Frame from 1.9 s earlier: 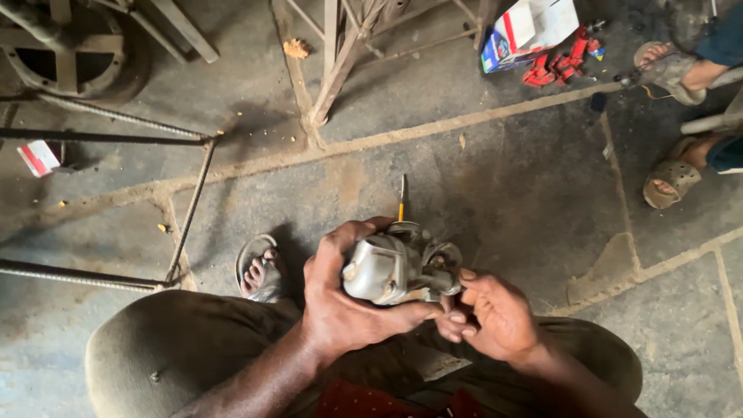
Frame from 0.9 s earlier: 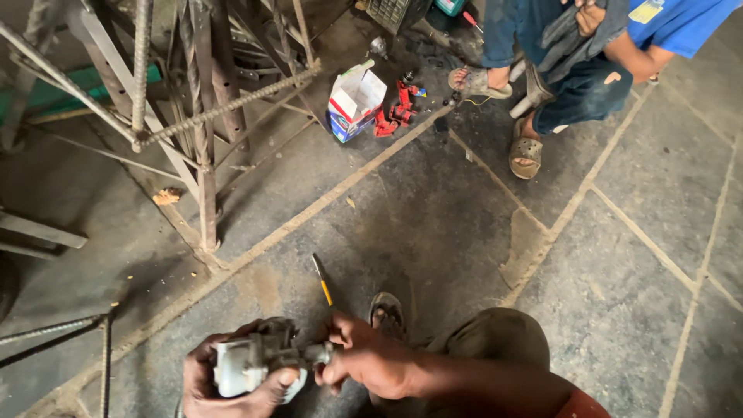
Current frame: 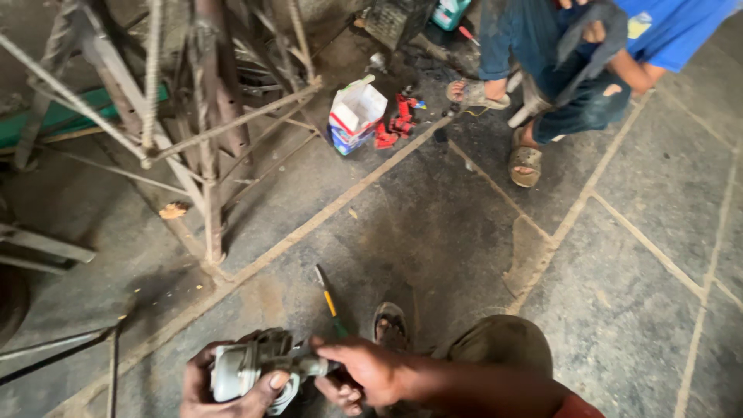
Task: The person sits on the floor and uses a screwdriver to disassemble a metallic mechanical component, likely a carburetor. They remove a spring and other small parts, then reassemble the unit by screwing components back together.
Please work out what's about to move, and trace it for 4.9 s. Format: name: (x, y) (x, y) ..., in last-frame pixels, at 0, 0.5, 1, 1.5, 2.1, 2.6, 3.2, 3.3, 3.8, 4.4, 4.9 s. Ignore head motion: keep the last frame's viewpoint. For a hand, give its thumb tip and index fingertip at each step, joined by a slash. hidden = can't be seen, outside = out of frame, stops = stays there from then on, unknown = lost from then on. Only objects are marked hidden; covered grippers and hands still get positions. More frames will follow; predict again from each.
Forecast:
silver metal carburetor: (258, 369) (270, 359) (268, 359) (265, 360) (262, 363) (243, 356) (274, 357) (277, 361) (264, 360) (144, 380) (174, 352)
left hand: (273, 371)/(233, 348) (296, 360)/(248, 341) (285, 360)/(243, 343) (269, 350)/(243, 339) (255, 347)/(242, 341) (238, 341)/(215, 340) (235, 346)/(245, 345) (240, 348)/(254, 344) (246, 348)/(242, 328) (74, 403)/(132, 348) (116, 376)/(174, 329)
right hand: (310, 357)/(320, 371) (328, 344)/(330, 352) (331, 358)/(338, 352) (325, 344)/(334, 351) (312, 348)/(324, 342) (301, 319)/(310, 335) (303, 330)/(297, 315) (299, 338)/(296, 320) (273, 341)/(265, 318) (309, 350)/(310, 351) (290, 359)/(292, 356)

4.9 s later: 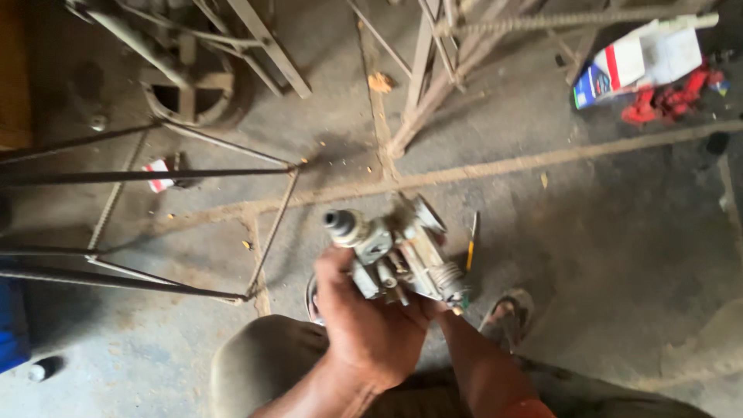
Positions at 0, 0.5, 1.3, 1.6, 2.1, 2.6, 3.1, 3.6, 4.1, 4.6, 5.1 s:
silver metal carburetor: (395, 251) (424, 270) (516, 335) (527, 381) (510, 336) (517, 317) (518, 321) (514, 312) (512, 316) (480, 305) (478, 314)
small metal screw: hidden hidden (597, 355) hidden hidden hidden hidden hidden hidden (572, 315) (578, 308)
left hand: (341, 241)/(400, 226) (356, 246)/(475, 252) (440, 281)/(569, 302) (475, 303)/(598, 344) (468, 318)/(509, 272) (492, 324)/(474, 283) (497, 314)/(488, 291) (494, 304)/(485, 287) (480, 299)/(494, 290) (427, 280)/(500, 292) (418, 283)/(509, 304)
right hand: (403, 268)/(405, 266) (465, 252)/(466, 243) (592, 372)/(596, 361) (581, 347)/(582, 340) (588, 317)/(567, 309) (552, 362)/(580, 329) (578, 345)/(591, 325) (575, 345)/(601, 327) (565, 349)/(574, 329) (578, 328)/(559, 302) (596, 328)/(585, 303)

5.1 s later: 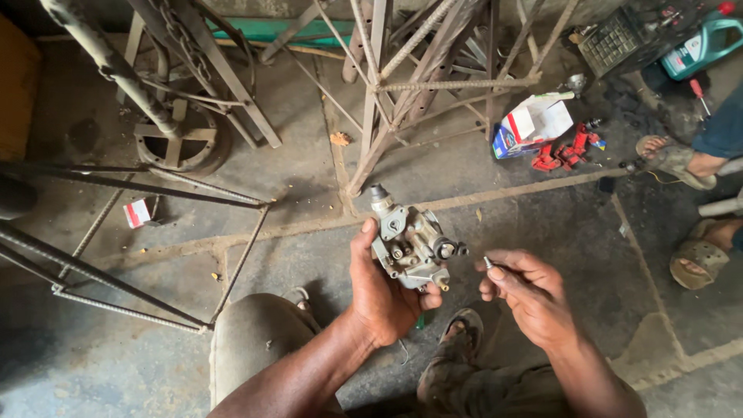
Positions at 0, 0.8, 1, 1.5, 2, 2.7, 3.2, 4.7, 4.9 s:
silver metal carburetor: (409, 243) (434, 240) (427, 238) (370, 211) (363, 197) (382, 211) (362, 214) (377, 233) (395, 247)
metal switch bracket with wires: hidden hidden hidden (388, 292) (388, 292) (405, 287) (413, 285) (475, 276) (502, 255)
small metal screw: (488, 262) (502, 254) (504, 251) (498, 256) hidden hidden hidden hidden hidden
left hand: (368, 221)/(428, 238) (411, 244)/(418, 225) (396, 228)/(418, 224) (331, 216)/(362, 199) (319, 204)/(355, 181) (353, 225)/(371, 198) (361, 215)/(373, 195) (361, 228)/(385, 206) (367, 253)/(391, 222)
right hand: (500, 274)/(492, 258) (517, 267)/(507, 251) (519, 263)/(510, 247) (511, 260)/(501, 253) (423, 300)/(422, 306) (361, 327)/(365, 330) (374, 321)/(382, 326) (423, 275)/(412, 279) (478, 267)/(457, 271)

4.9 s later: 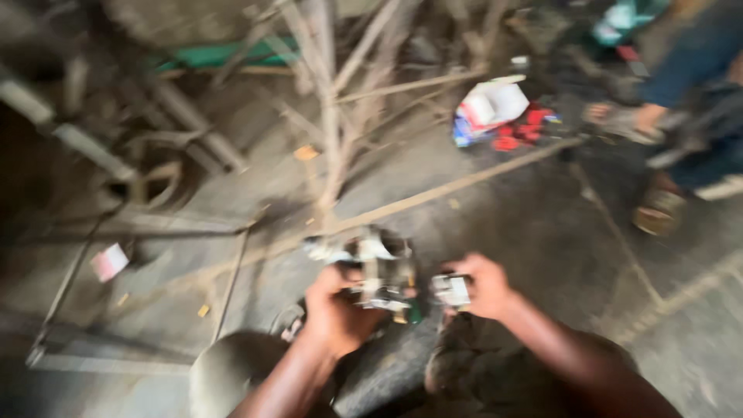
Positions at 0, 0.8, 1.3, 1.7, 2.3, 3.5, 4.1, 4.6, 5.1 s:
silver metal carburetor: (374, 267) (409, 280) (414, 285) (415, 313) (433, 339) (441, 336) (441, 340) (443, 336) (443, 331)
metal switch bracket with wires: (450, 290) (410, 211) (460, 204) (512, 195) (441, 232) (430, 276) (425, 274) (425, 273) (421, 282)
left hand: (347, 278)/(367, 242) (385, 262)/(408, 265) (390, 261)/(401, 269) (399, 285)/(387, 289) (427, 295)/(420, 304) (425, 303)/(434, 312) (429, 304)/(436, 315) (427, 303)/(435, 313) (429, 319)/(437, 304)
right hand: (462, 265)/(444, 272) (498, 261)/(468, 266) (504, 280)/(474, 264) (505, 287)/(469, 268) (486, 308)/(463, 283) (463, 332)/(450, 299) (466, 328)/(452, 297) stops

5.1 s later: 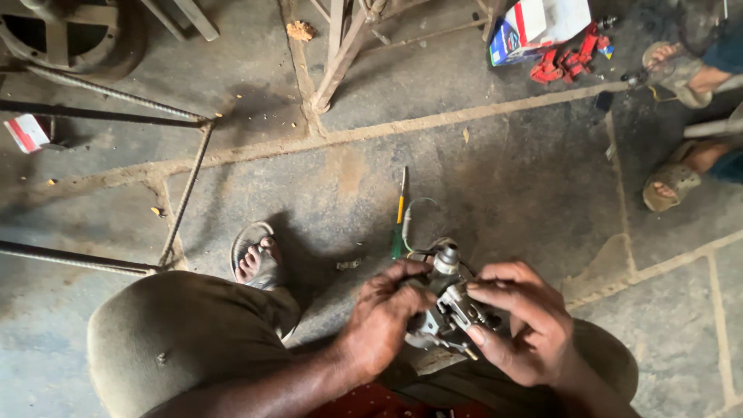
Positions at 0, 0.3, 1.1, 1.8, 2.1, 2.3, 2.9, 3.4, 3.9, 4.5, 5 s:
silver metal carburetor: (439, 313) (438, 310) (438, 328) (439, 321) (439, 330) (435, 333) (445, 324) (464, 297) (437, 286) (428, 250) (428, 246)
metal switch bracket with wires: (461, 307) (464, 321) (471, 379) (470, 342) (457, 313) (455, 304) (463, 297) (463, 276) (447, 266) (436, 239) (438, 240)
left hand: (425, 298)/(435, 277) (436, 327)/(436, 286) (434, 343)/(442, 305) (441, 345)/(445, 317) (425, 308)/(441, 301) (423, 309)/(438, 308) (419, 320)/(440, 296) (430, 289)/(461, 253) (431, 274)/(443, 238) (417, 254)/(421, 210) (428, 256)/(421, 214)
right hand: (473, 330)/(476, 287) (472, 347)/(473, 311) (488, 399)/(482, 382) (477, 367)/(489, 345) (470, 340)/(473, 311) (466, 328)/(465, 298) (480, 329)/(480, 305) (495, 297)/(488, 276) (465, 286)/(459, 268) (445, 321)/(451, 279) (443, 304)/(446, 281)

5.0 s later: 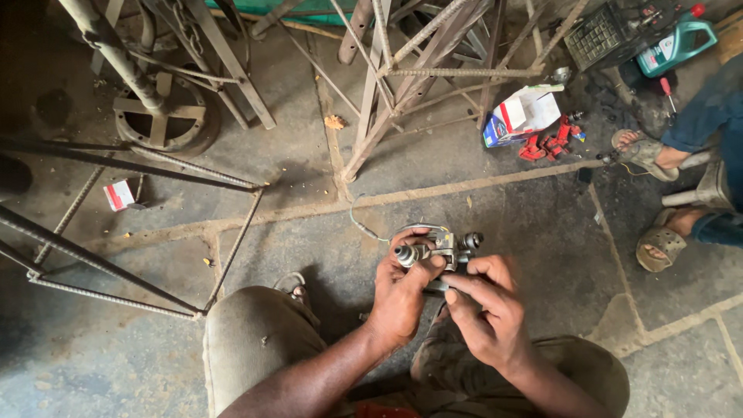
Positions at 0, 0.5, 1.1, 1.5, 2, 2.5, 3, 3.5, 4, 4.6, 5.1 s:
silver metal carburetor: (435, 258) (430, 251) (428, 249) (430, 250) (431, 248) (418, 239) (419, 237) (418, 238) (418, 238) (422, 240) (413, 235)
metal switch bracket with wires: (442, 250) (440, 245) (439, 243) (441, 246) (440, 244) (427, 235) (423, 233) (426, 233) (428, 232) (432, 237) (423, 232)
left hand: (436, 264)/(429, 235) (432, 265)/(426, 252) (439, 264)/(427, 247) (442, 268)/(423, 245) (443, 266)/(427, 244) (426, 258)/(413, 236) (424, 255)/(413, 230) (424, 254)/(414, 233) (421, 256)/(410, 233) (412, 257)/(415, 245) (400, 251)/(405, 229)
right hand: (449, 294)/(450, 276) (442, 286)/(443, 275) (445, 277)/(441, 269) (445, 280)/(446, 278) (441, 276)/(442, 274) (432, 269)/(430, 265) (424, 267)/(429, 268) (430, 271)/(432, 266) (432, 274)/(429, 261) (432, 270)/(426, 261) (424, 272)/(422, 265)

